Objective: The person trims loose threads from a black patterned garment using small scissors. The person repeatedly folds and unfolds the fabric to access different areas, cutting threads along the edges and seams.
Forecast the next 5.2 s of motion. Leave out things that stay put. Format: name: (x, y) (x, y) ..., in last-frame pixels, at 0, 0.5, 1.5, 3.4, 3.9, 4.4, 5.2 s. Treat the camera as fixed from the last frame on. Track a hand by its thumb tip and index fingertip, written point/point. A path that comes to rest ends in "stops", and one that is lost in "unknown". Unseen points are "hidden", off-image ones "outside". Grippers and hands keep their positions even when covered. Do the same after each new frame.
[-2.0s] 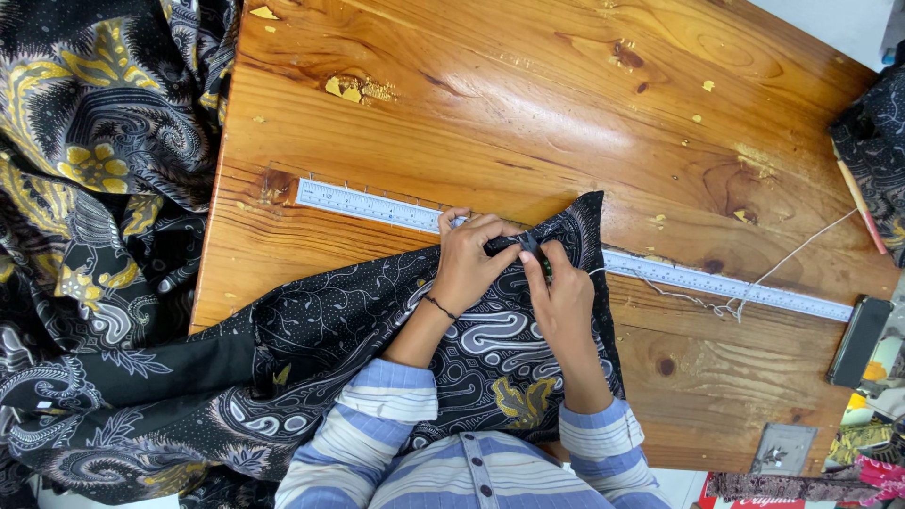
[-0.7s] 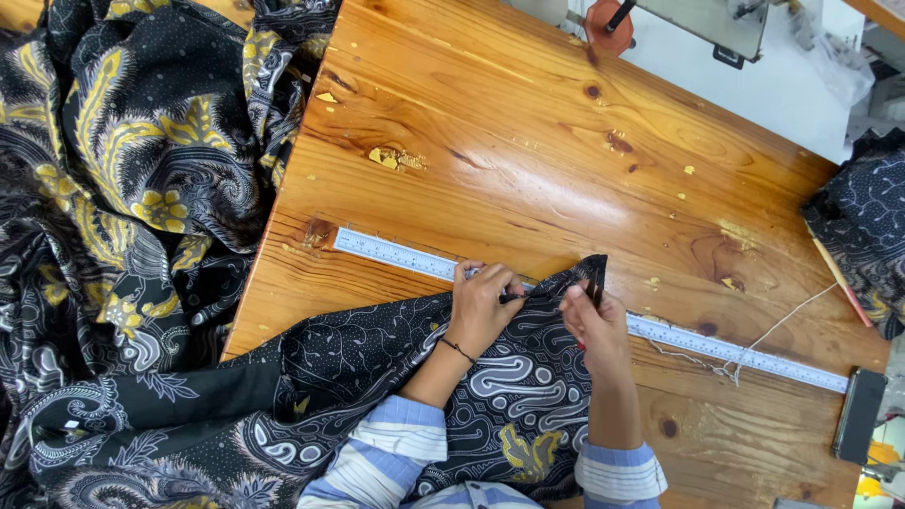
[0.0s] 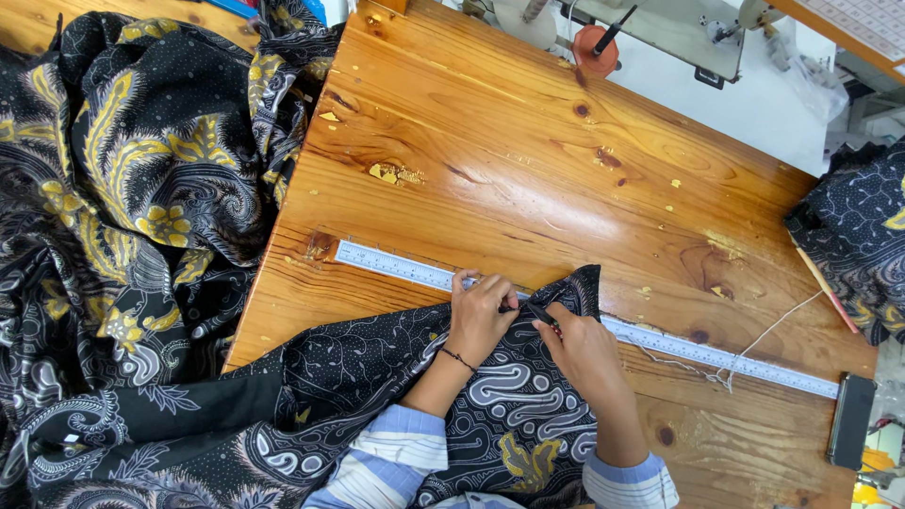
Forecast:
black patterned garment: (346, 389) (350, 388) (353, 414) (287, 417) (344, 418) (394, 420) (530, 372)
small thread scissors: (547, 321) (569, 291) (789, 345) hidden hidden hidden (678, 323)
left hand: (517, 309)/(509, 306) (515, 310)/(510, 308) (522, 311)/(522, 297) (612, 374)/(605, 368) unknown
right hand: (536, 324)/(548, 316) (555, 290)/(565, 283) (778, 346)/(794, 352) unknown

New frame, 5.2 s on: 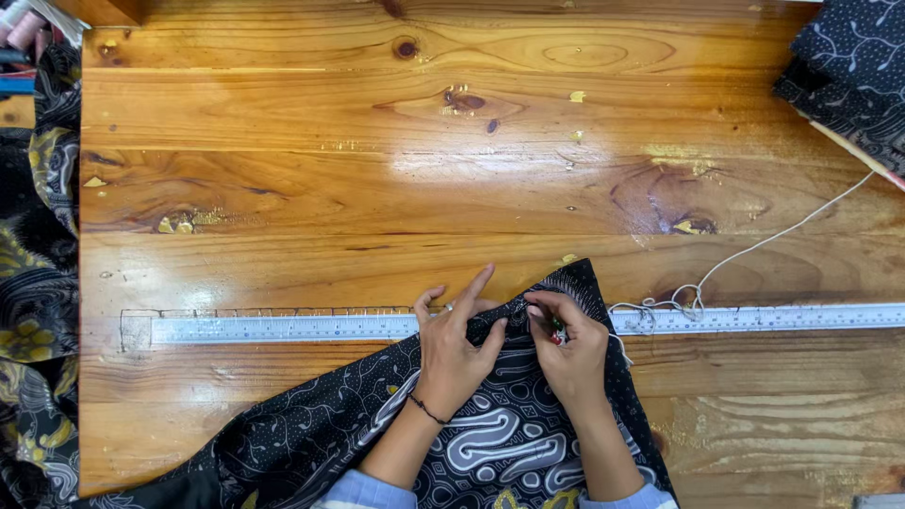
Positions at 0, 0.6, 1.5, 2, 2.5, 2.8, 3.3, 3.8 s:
black patterned garment: (339, 431) (327, 430) (333, 447) (324, 446) (321, 438) (322, 436) stops
small thread scissors: (553, 327) (547, 340) (548, 352) (541, 356) (539, 355) (542, 352) (564, 343) (532, 352)
left hand: (503, 323)/(490, 266) (504, 335)/(498, 280) (506, 341)/(486, 276) (496, 345)/(481, 345) (496, 345)/(485, 346) (497, 341)/(485, 341) (503, 332)/(493, 324) (495, 333)/(476, 337)
right hand: (529, 310)/(530, 294) (526, 332)/(549, 317) (531, 344)/(544, 337) (522, 352)/(541, 334) (521, 353)/(535, 339) (523, 346)/(538, 337) (539, 330)/(557, 322) (512, 350)/(529, 331)

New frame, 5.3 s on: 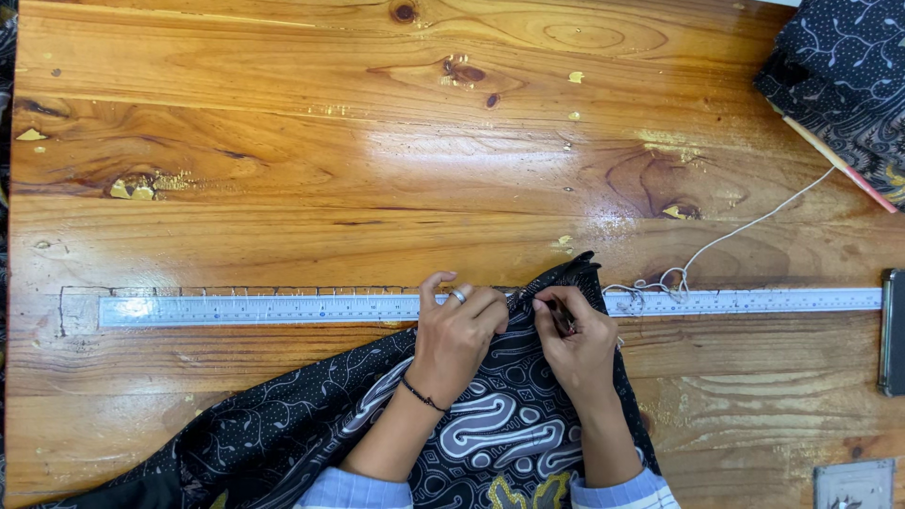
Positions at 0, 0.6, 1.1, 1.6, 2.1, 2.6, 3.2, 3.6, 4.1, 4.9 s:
small thread scissors: (563, 318) (579, 315) (591, 333) (569, 334) (567, 332) (566, 328) (556, 323) (559, 327) (549, 328) (547, 327)
left hand: (499, 315)/(496, 327) (498, 320)/(499, 313) (514, 313)/(513, 307) (513, 312)/(512, 302) (514, 320)/(524, 301) (513, 313)/(518, 298) (506, 308)/(517, 297) (506, 310)/(518, 299) (504, 301)/(501, 299) (505, 300)/(503, 299)

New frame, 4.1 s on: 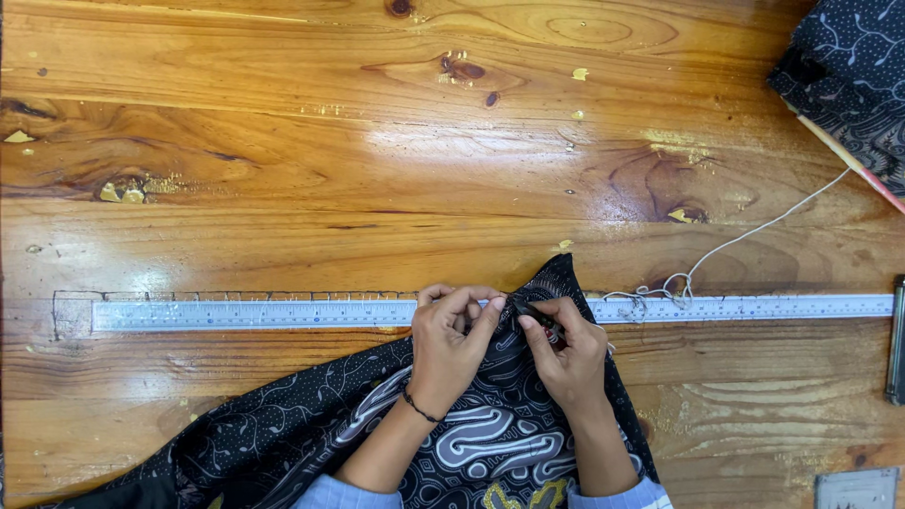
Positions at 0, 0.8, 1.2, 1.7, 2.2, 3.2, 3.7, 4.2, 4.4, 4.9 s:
black patterned garment: (322, 427) (329, 426) (330, 426) outside outside outside (386, 500) (358, 382) (368, 430) (501, 401)
small thread scissors: (549, 329) (544, 328) (573, 337) (722, 313) (747, 377) stops
left hand: (503, 303)/(499, 301) (504, 302)/(502, 300) (476, 288)/(478, 290) (463, 384)/(471, 384) outside outside (171, 435)/(145, 429) outside outside (402, 375)/(363, 328)
right hand: (524, 315)/(535, 309) (523, 310)/(535, 306) (547, 317)/(566, 312) (693, 306)/(732, 308) (457, 429)/(444, 394) (640, 431)/(642, 424) (371, 459)/(360, 416) (236, 382)/(241, 320) (257, 432)/(261, 370) (471, 458)/(421, 434)

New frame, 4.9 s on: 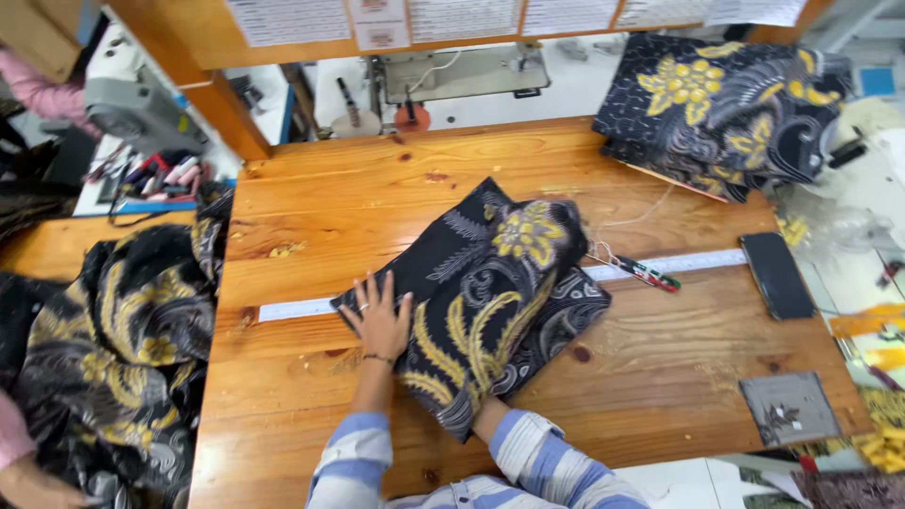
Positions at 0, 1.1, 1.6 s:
black patterned garment: (474, 304) (452, 308) (469, 318)
left hand: (413, 294)/(391, 268) (422, 450)/(428, 392) (453, 313)/(433, 269)
right hand: (456, 332)/(425, 323) (583, 260)/(589, 234) (489, 338)/(492, 305)

